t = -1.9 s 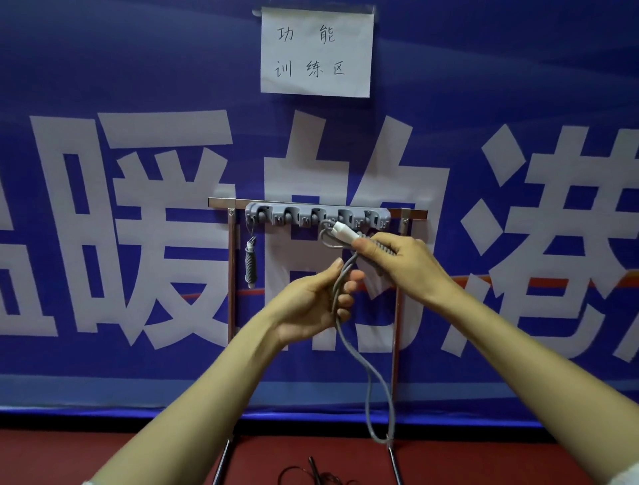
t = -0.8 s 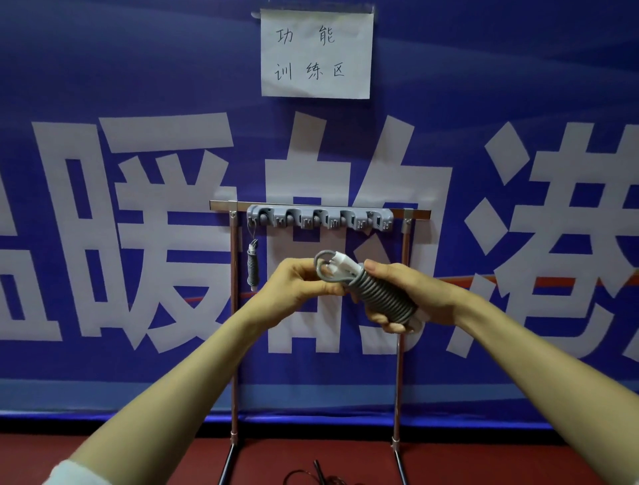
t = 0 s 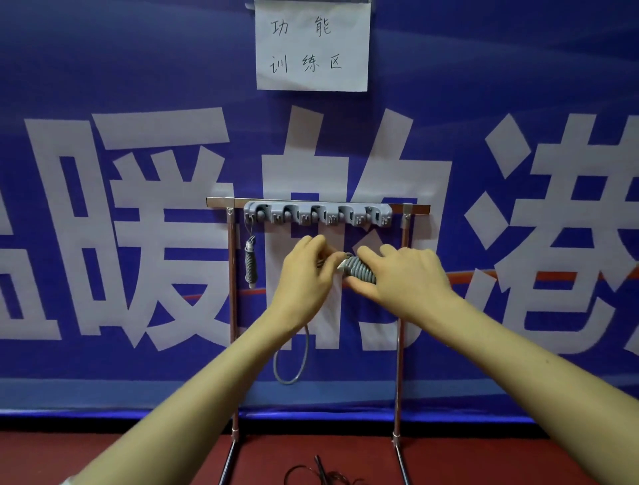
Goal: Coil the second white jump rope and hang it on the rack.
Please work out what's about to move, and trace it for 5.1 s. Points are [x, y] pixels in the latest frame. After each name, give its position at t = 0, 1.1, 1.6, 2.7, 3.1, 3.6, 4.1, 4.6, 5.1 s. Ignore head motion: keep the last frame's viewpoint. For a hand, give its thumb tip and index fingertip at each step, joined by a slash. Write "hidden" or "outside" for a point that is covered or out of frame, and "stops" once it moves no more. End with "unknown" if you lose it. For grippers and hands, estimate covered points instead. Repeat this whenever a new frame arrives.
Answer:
white-handled jump rope with gray cord: [361, 269] [365, 262] [369, 250] [387, 262] [390, 285] [393, 300] [391, 307] [383, 294] [349, 294]
left hand: [340, 252]/[334, 260] [343, 256]/[342, 255] [350, 261]/[359, 271] [355, 243]/[370, 256] [352, 284]/[365, 280] [350, 268]/[364, 289] [336, 295]/[340, 301] [337, 253]/[344, 240] [341, 254]/[349, 249]
right hand: [342, 272]/[355, 246] [353, 265]/[351, 240] [360, 257]/[352, 222] [378, 231]/[357, 247] [358, 246]/[357, 282] [357, 253]/[360, 296] [352, 266]/[360, 310] [355, 238]/[356, 306] [335, 232]/[314, 290]

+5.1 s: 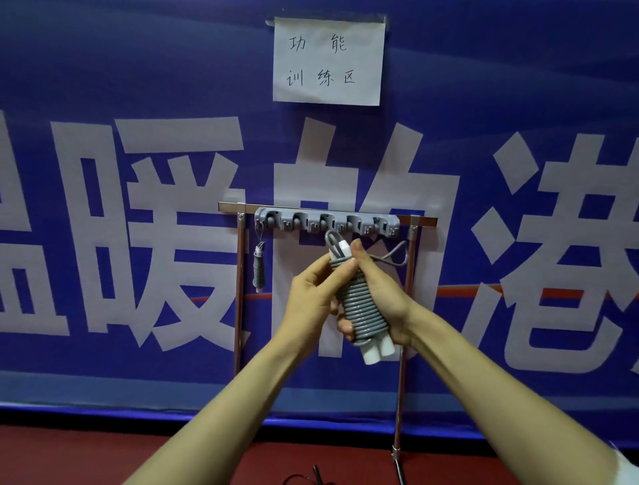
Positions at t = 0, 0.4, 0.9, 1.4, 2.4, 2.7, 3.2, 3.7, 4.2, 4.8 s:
white-handled jump rope with gray cord: [359, 301] [337, 305] [327, 338] [340, 335] [336, 305] [338, 309] [332, 315] [334, 320] [335, 328] [327, 329]
left hand: [353, 262]/[360, 258] [337, 265]/[344, 265] [358, 314]/[355, 304] [374, 339]/[367, 311] [350, 283]/[347, 248] [353, 274]/[362, 262] [349, 273]/[356, 274] [345, 272]/[361, 282] [354, 278]/[365, 292] [353, 293]/[362, 300]
right hand: [348, 241]/[325, 296] [367, 247]/[351, 253] [338, 297]/[347, 298] [342, 282]/[342, 290] [369, 256]/[364, 257] [370, 252]/[366, 254] [373, 270]/[362, 260] [404, 246]/[380, 229] [375, 277]/[364, 267] [382, 289]/[369, 268]

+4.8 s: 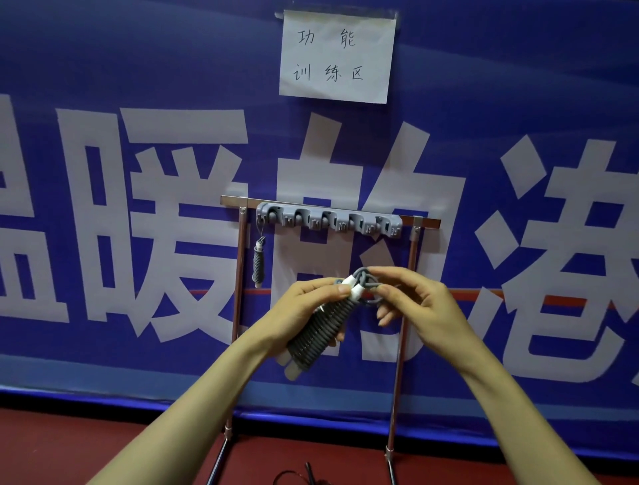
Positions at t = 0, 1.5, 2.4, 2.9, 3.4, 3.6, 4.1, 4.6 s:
white-handled jump rope with gray cord: [323, 327] [336, 319] [333, 326] [327, 314] [336, 313] [335, 316] [336, 320] [325, 324]
left hand: [350, 291]/[359, 300] [359, 275]/[370, 286] [358, 285]/[364, 281] [345, 273]/[354, 271] [347, 269]/[350, 264] [344, 269]/[348, 265] [350, 277]/[356, 272] [351, 290]/[358, 274]
right hand: [379, 289]/[367, 267] [374, 267]/[375, 277] [373, 274]/[372, 265] [381, 272]/[366, 262] [380, 257]/[396, 251] [373, 261]/[378, 244] [370, 274]/[364, 269] [365, 282]/[370, 267]

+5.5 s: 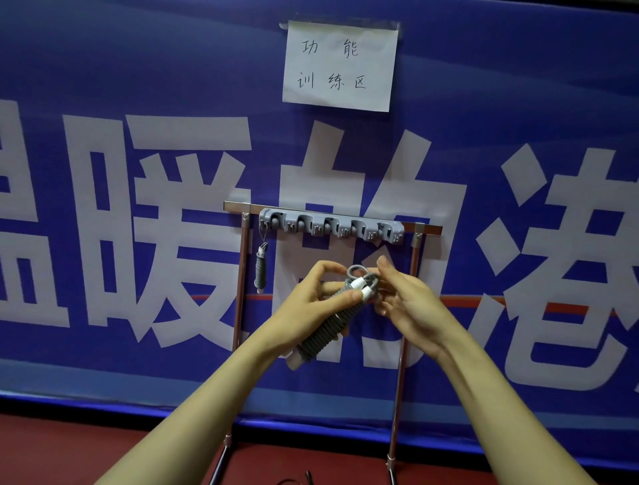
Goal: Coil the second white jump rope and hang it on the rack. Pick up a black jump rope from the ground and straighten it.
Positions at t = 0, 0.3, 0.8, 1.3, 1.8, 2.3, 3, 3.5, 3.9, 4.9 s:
white-handled jump rope with gray cord: [327, 326] [319, 326] [306, 335] [297, 301] [290, 273] [284, 275] stops
left hand: [357, 294]/[351, 275] [354, 290]/[358, 287] [326, 298]/[328, 295] [294, 244]/[295, 246] [285, 228]/[286, 230] [286, 254]/[282, 252] [301, 428]/[299, 424] outside outside outside
right hand: [371, 265]/[350, 276] [364, 255]/[361, 253] [344, 255]/[342, 252] [297, 237]/[293, 233] [292, 224]/[299, 225] [298, 253]/[299, 252] [310, 425]/[314, 426] outside outside outside

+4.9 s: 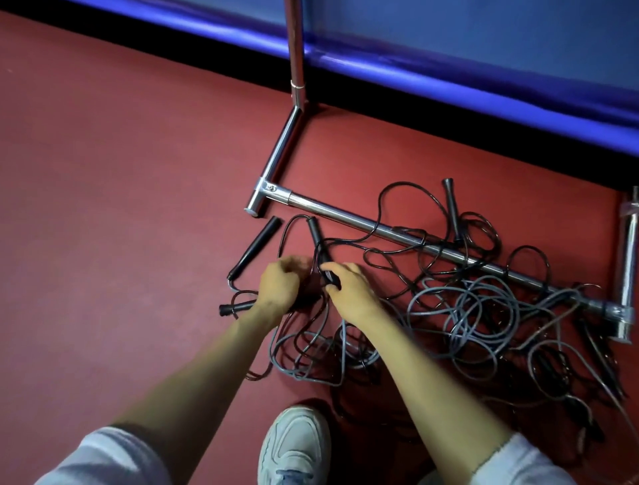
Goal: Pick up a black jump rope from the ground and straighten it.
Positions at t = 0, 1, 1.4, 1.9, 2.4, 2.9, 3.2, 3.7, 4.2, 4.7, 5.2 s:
black jump rope: [323, 252] [332, 255] [338, 254] [325, 258] [493, 78] hidden hidden hidden hidden hidden hidden
left hand: [296, 282]/[313, 267] [326, 259]/[324, 267] [333, 236]/[341, 234] [297, 218]/[303, 211] [378, 134]/[410, 162] unknown
right hand: [329, 281]/[320, 262] [380, 259]/[385, 255] [341, 277]/[348, 253] [341, 256]/[337, 275] [540, 109]/[482, 130] outside [613, 178]/outside unknown

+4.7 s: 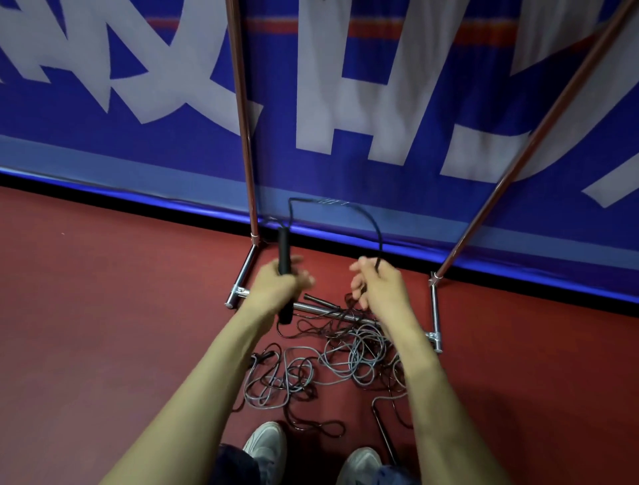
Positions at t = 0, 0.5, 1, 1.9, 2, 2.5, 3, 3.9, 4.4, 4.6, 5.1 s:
black jump rope: [286, 274] [310, 262] [292, 261] [293, 245] [313, 268] [315, 252] [328, 272] [330, 281] [325, 251] [321, 252] [344, 267]
left hand: [315, 280]/[308, 262] [340, 244]/[341, 265] [319, 259]/[310, 243] [320, 237]/[322, 231] [344, 276]/[342, 260] [346, 239]/[349, 257] [349, 287]/[342, 285] [358, 297]/[348, 293] [363, 238]/[359, 251] [346, 252]/[347, 234] [372, 265]/[369, 267]
right hand: [362, 260]/[350, 271] [362, 267]/[350, 249] [349, 261]/[338, 259] [360, 252]/[351, 260] [360, 239]/[348, 245] [347, 282]/[330, 275] [357, 238]/[347, 244] [354, 243]/[344, 245] [358, 295]/[359, 302] [373, 261]/[364, 271] [391, 262]/[378, 250]

